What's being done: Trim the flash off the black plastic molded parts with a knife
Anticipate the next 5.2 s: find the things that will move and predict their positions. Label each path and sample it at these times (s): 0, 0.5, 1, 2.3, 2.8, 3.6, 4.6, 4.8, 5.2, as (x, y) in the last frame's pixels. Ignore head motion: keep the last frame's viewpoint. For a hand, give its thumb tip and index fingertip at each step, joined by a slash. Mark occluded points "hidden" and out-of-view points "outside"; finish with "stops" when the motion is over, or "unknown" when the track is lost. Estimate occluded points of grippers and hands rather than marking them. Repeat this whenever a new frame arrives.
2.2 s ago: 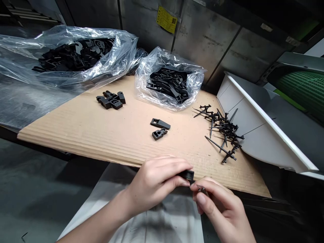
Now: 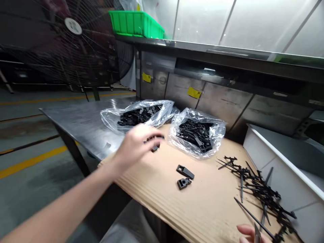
black plastic molded clip: (184, 183) (187, 181) (204, 204) outside (218, 242) outside outside outside outside
left hand: (163, 138)/(163, 136) (192, 187)/(186, 183) (203, 205)/(208, 203) (218, 242)/outside (215, 238)/outside (217, 242)/outside outside outside outside

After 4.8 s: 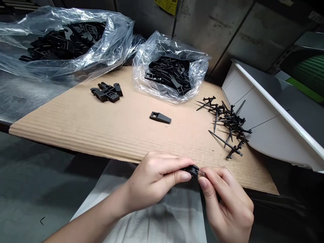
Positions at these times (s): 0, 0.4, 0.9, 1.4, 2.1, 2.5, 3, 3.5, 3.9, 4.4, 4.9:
black plastic molded clip: (191, 170) (191, 178) (193, 175) (193, 177) (193, 182) (193, 174) (191, 171) stops
small metal trimming knife: (202, 174) (213, 172) (201, 174) (201, 175) (200, 181) (215, 204) (202, 174) (202, 174) (209, 173) (203, 173) (202, 171)
left hand: (190, 173)/(199, 169) (191, 178)/(201, 178) (186, 172)/(199, 173) (185, 172)/(199, 173) (191, 178)/(202, 179) (189, 174)/(200, 169) (191, 174)/(202, 172) (191, 174)/(201, 171) (191, 175)/(202, 172) (192, 175)/(202, 174) (192, 176)/(201, 177)
right hand: (203, 182)/(198, 175) (213, 177)/(209, 168) (206, 178)/(202, 191) (204, 180)/(203, 196) (201, 178)/(200, 197) (204, 189)/(198, 202) (201, 184)/(196, 170) (199, 182)/(194, 171) (208, 181)/(200, 171) (205, 177)/(197, 176) (202, 177)/(195, 175)

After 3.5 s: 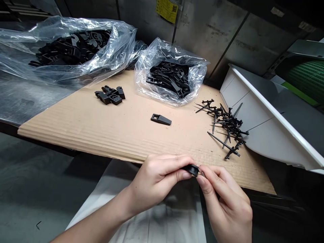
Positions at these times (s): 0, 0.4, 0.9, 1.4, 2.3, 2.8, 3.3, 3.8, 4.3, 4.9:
small metal trimming knife: (201, 173) (208, 172) (202, 172) (201, 170) (211, 173) (202, 176) (201, 176) (200, 177) (206, 178) (209, 182)
left hand: (191, 173)/(200, 170) (191, 174)/(201, 170) (192, 173)/(201, 172) (192, 174)/(201, 175) (191, 174)/(200, 170) (190, 170)/(201, 167) (189, 169)/(200, 163) (189, 170)/(200, 164) (190, 171)/(201, 166) (188, 170)/(202, 172)
right hand: (199, 181)/(193, 170) (207, 179)/(199, 170) (204, 175)/(197, 174) (202, 176)/(195, 173) (204, 175)/(201, 167) (202, 183)/(196, 178) (195, 186)/(187, 185) (198, 187)/(191, 175) (205, 183)/(198, 175) (197, 180)/(193, 194)

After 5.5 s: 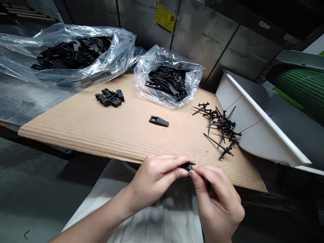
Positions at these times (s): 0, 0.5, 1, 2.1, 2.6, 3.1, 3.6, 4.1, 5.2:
small metal trimming knife: (208, 183) (212, 174) (197, 173) (207, 182) (207, 186) (197, 173) (193, 170) (193, 173) (202, 180)
left hand: (187, 171)/(195, 164) (186, 169)/(192, 161) (186, 167)/(193, 176) (188, 169)/(195, 173) (187, 167)/(195, 171) (186, 161)/(193, 163) (185, 160)/(191, 167) (185, 159)/(191, 169) (185, 159)/(188, 175)
right hand: (194, 175)/(193, 171) (207, 176)/(198, 176) (200, 178)/(194, 180) (192, 179)/(190, 174) (195, 181)/(191, 170) (194, 181)/(187, 173) (191, 176)/(183, 183) (191, 181)/(187, 171) (192, 171)/(192, 165)

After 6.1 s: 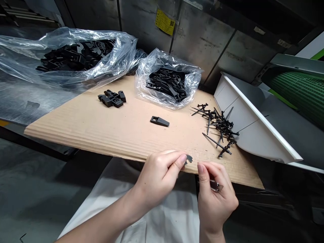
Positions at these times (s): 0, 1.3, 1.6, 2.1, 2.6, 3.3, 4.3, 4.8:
black plastic molded clip: (188, 159) (186, 152) (180, 150) (181, 156) (182, 157) (183, 160) (181, 158) (182, 157)
small metal trimming knife: (215, 186) (203, 186) (230, 172) (194, 163) (193, 162) (189, 159) (195, 159) (192, 165)
left hand: (186, 156)/(190, 166) (192, 157)/(195, 149) (182, 159)/(185, 144) (176, 158)/(187, 155) (177, 158)/(187, 155) (174, 158)/(188, 155) (178, 159)/(188, 158) (175, 157)/(187, 153)
right hand: (200, 167)/(198, 168) (188, 172)/(192, 163) (237, 152)/(238, 155) (195, 171)/(189, 157) (196, 165)/(191, 158) (193, 160)/(189, 171) (186, 158)/(184, 162) (192, 174)/(186, 160)

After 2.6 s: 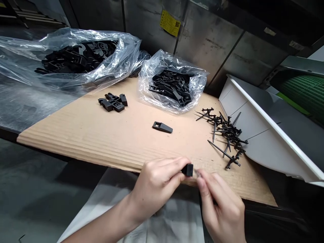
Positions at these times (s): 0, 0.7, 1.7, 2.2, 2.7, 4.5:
black plastic molded clip with square hole: (163, 128) (163, 128) (163, 128) (163, 128) (163, 128) (174, 137)
small metal trimming knife: (199, 175) (196, 172) (202, 173) (198, 179) (205, 166) (214, 169)
left hand: (183, 172)/(194, 169) (179, 172)/(194, 169) (183, 173)/(195, 172) (180, 171)/(194, 167) (180, 172)/(193, 171) (173, 138)/(175, 137)
right hand: (203, 179)/(197, 170) (199, 175)/(195, 187) (192, 172)/(190, 175) (199, 189)/(192, 172) (204, 177)/(198, 167) (208, 176)/(200, 167)

